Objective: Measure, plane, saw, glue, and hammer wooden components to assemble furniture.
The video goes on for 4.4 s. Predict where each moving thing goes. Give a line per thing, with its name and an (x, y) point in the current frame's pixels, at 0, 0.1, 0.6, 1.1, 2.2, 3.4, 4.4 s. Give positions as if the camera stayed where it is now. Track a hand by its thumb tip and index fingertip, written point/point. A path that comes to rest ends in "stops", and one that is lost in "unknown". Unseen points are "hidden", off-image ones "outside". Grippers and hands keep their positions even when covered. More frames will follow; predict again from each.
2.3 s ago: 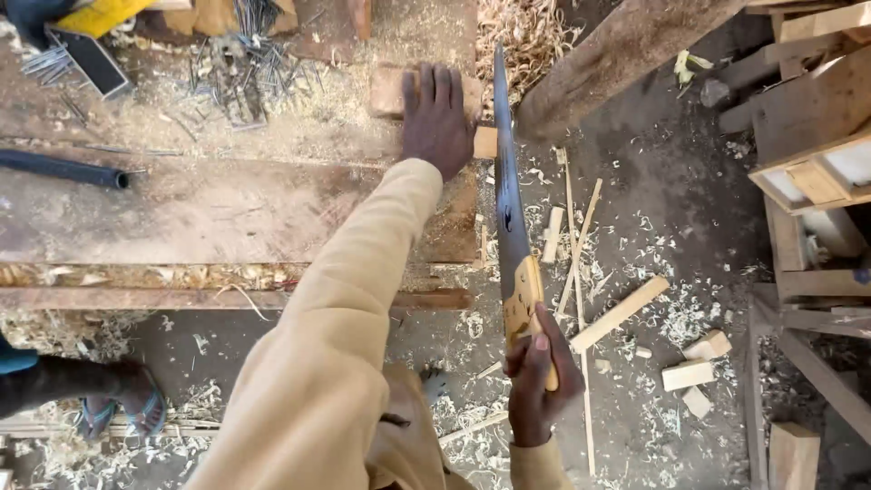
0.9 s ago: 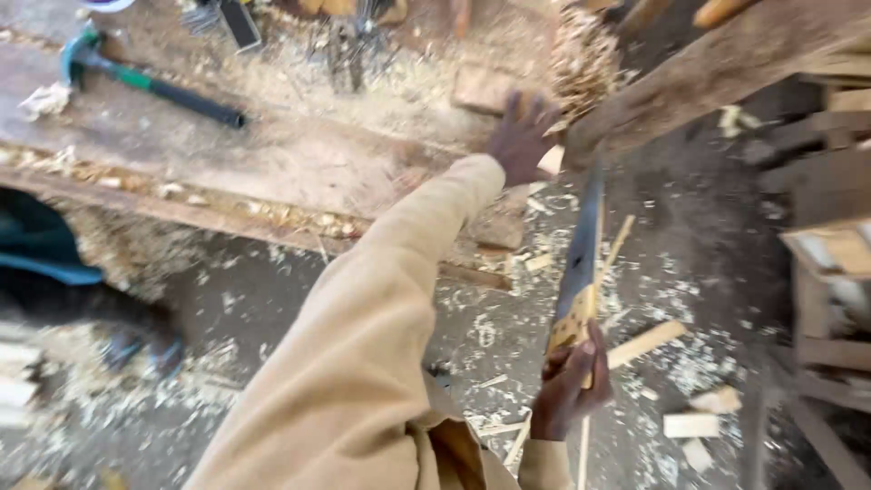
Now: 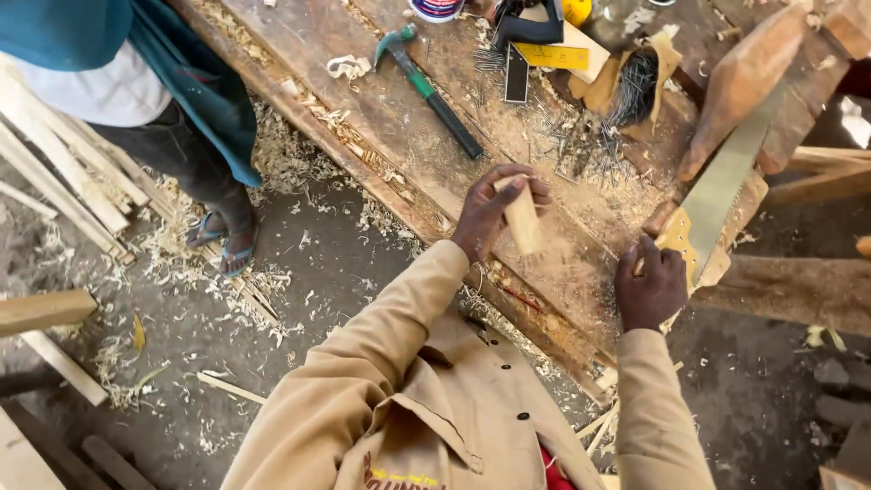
small wooden block: (520, 215) (501, 204) (492, 199) (477, 173) (456, 183) (456, 183) (463, 178)
green claw hammer: (426, 91) (426, 91) (426, 91) (426, 91) (426, 91) (426, 91) (505, 166)
left hand: (523, 180)/(534, 165) (499, 163)/(506, 161) (495, 171)/(468, 138) (509, 198)/(491, 162) (479, 76)/(483, 85) (433, 102)/(436, 110) (437, 152)/(448, 150)
right hand: (636, 245)/(645, 231) (639, 242)/(642, 232) (532, 282)/(533, 274) (513, 91)/(511, 86) (483, 77)/(483, 72) (445, 80)/(457, 83) (502, 188)/(509, 206)

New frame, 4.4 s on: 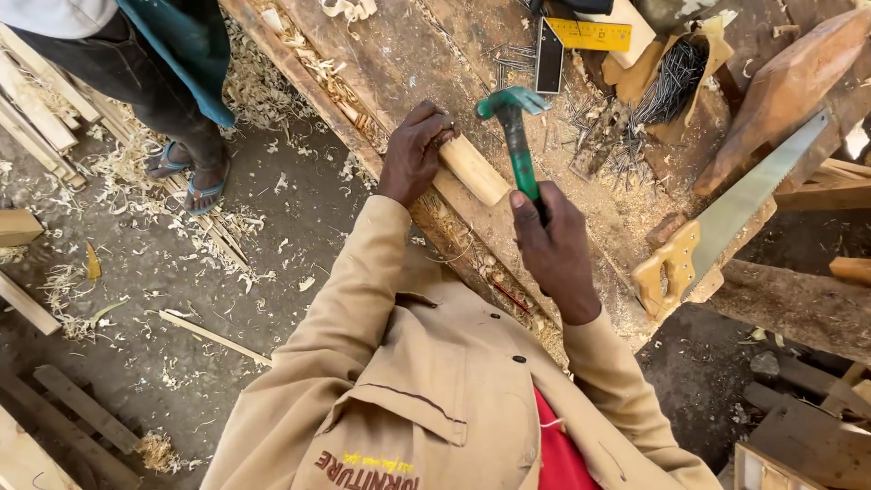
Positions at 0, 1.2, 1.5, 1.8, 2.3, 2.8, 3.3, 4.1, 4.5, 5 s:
small wooden block: (471, 166) (471, 166) (476, 168) (474, 167) (471, 165) (472, 165) (458, 174) (348, 204) (343, 165) (382, 108)
green claw hammer: (523, 163) (553, 191) (558, 215) (552, 225) (541, 221) (589, 239) (550, 226) (552, 257) stops
left hand: (445, 129)/(458, 127) (436, 129)/(439, 132) (490, 163)/(492, 162) (490, 170)/(492, 170) (481, 179)/(492, 173) (480, 182)/(490, 179) (477, 190)/(456, 174) (342, 202)/(324, 173) (321, 161)/(310, 125) (346, 95)/(367, 60)
right hand: (518, 193)/(521, 211) (550, 217)/(547, 240) (558, 240)/(548, 261) (552, 252)/(550, 275) (540, 259)/(542, 272) (558, 266)/(553, 270) (556, 225)/(573, 233) outside outside outside

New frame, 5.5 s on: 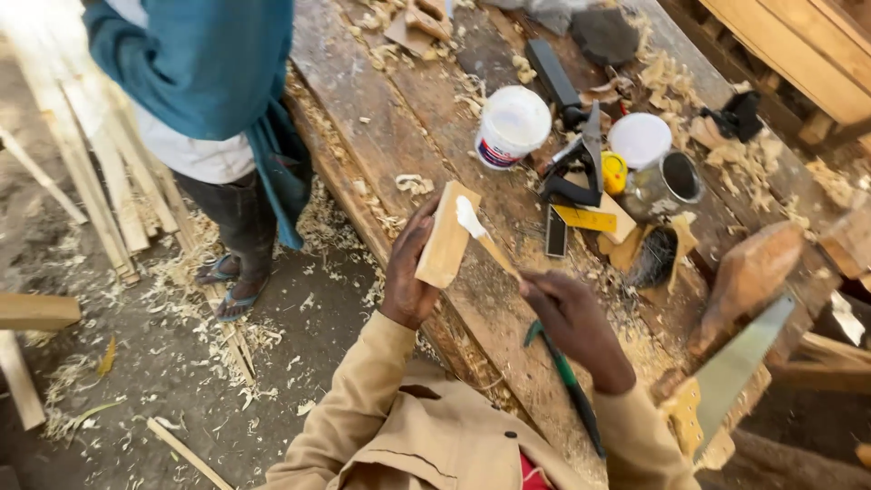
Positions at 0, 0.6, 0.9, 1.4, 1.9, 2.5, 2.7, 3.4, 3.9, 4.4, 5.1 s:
small wooden block: (448, 234) (447, 249) (444, 265) (435, 273) (437, 275) (441, 278) (446, 275) (437, 273) (427, 259) (418, 255) (380, 265)
wooden glue spreader stick: (493, 248) (475, 305) (505, 265) (464, 327) (478, 330) (514, 291) (494, 319) (493, 327) (493, 320) (496, 305) (465, 295)
left hand: (426, 218)/(441, 189) (424, 234)/(442, 200) (422, 247)/(446, 215) (414, 262)/(431, 227) (416, 266)/(435, 231) (422, 268)/(439, 230) (425, 265)/(442, 229) (417, 262)/(434, 227) (410, 254)/(417, 223) (396, 256)/(391, 228) (357, 274)/(339, 253)
right hand: (527, 284)/(522, 274) (508, 308)/(509, 324) (528, 287)/(514, 288) (509, 322)/(495, 323) (520, 326)/(505, 323) (517, 313)/(503, 314) (512, 314)/(498, 317) (511, 326)/(497, 331) (504, 333)/(489, 328) (503, 326)/(488, 323) (485, 323)/(469, 327)

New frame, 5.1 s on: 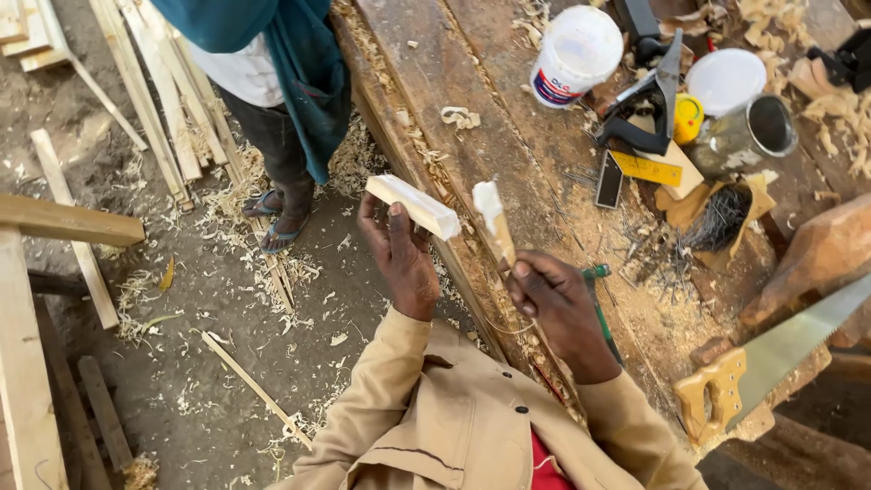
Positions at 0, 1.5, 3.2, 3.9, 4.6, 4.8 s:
small wooden block: (412, 206) outside hidden (314, 384) (345, 368) (357, 365)
green claw hammer: (600, 321) (617, 365) (602, 353) stops
wooden glue spreader stick: (499, 230) (713, 241) (619, 41) (666, 57) outside outside
left hand: (388, 212)/(372, 190) outside unknown
right hand: (517, 273)/(499, 277) (618, 354)/(622, 339) (660, 33)/(653, 25) (692, 87)/(683, 80) (460, 324)/(446, 312) (441, 340)/(429, 323)

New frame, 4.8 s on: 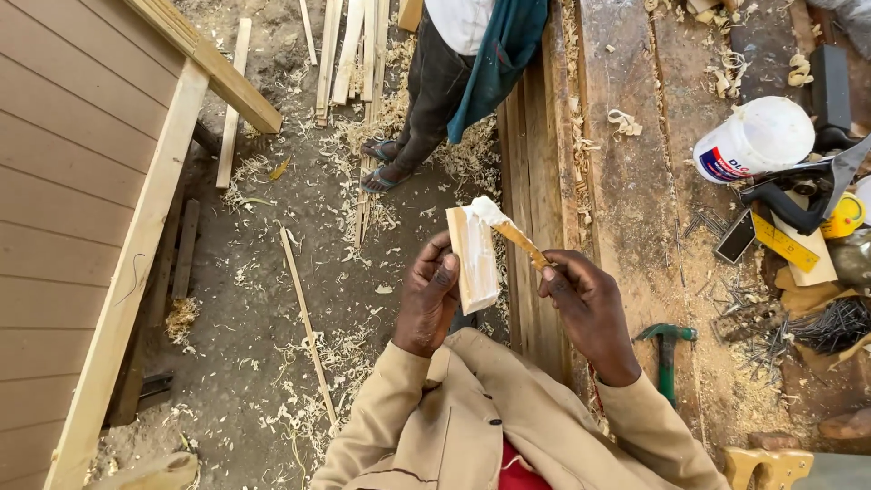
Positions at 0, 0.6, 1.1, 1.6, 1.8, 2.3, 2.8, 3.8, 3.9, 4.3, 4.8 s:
small wooden block: (474, 259) (461, 259) (455, 255) (425, 238) (421, 231) (333, 240) (214, 351) outside outside outside outside
green claw hammer: (666, 378) (666, 378) (666, 378) (666, 378) (666, 378) (649, 353) (159, 479) outside outside hidden hidden
wooden glue spreader stick: (514, 234) (499, 251) (471, 244) (825, 129) (821, 108) hidden hidden hidden hidden hidden hidden
left hand: (450, 257)/(458, 231) (447, 260)/(448, 234) (440, 260)/(442, 235) (420, 247)/(409, 222) (415, 236)/(402, 210) (319, 243)/(326, 244) (178, 364)/(216, 352) outside outside outside outside
right hand: (545, 277)/(539, 262) (535, 285)/(526, 266) (529, 285)/(521, 267) (855, 186)/(846, 164) (795, 181)/(803, 159) (645, 370)/(665, 375) (258, 415)/(265, 407) outside outside outside outside

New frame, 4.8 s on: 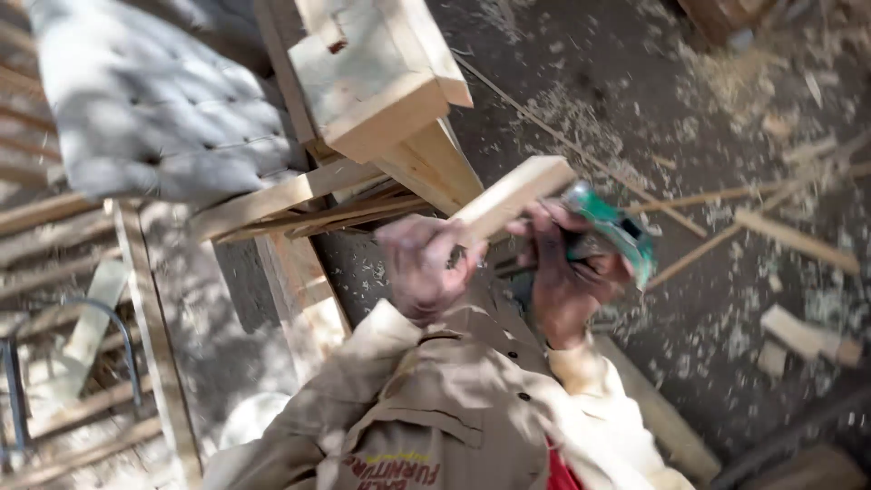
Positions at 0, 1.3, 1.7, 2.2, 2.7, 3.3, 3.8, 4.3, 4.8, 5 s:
small wooden block: (510, 200) (390, 121) (382, 112) (390, 122) (396, 129) (403, 150) (393, 145) (397, 141) (386, 142) (393, 127)
green claw hammer: (588, 245) (402, 176) (394, 185) (397, 199) (450, 247) (449, 271) (444, 266) (420, 285) (417, 316) (424, 307)
steel nail: hidden hidden (420, 125) (418, 132) (427, 141) stops
left hand: (479, 241)/(457, 219) (338, 190)/(349, 109) (391, 159)/(441, 68) (391, 158)/(443, 79) (405, 178)/(444, 88) (425, 184)/(447, 107) (415, 178)/(441, 107) (415, 179)/(434, 98) (410, 166)/(438, 97) (414, 166)/(446, 93)
right hand: (543, 210)/(542, 209) (427, 143)/(438, 141) (429, 147)/(436, 141) (426, 145)/(432, 144) (426, 151)/(438, 148) (442, 197)/(423, 179) (433, 193)/(413, 179) (384, 254)/(394, 217) (391, 273)/(377, 252) (392, 270)/(372, 254)

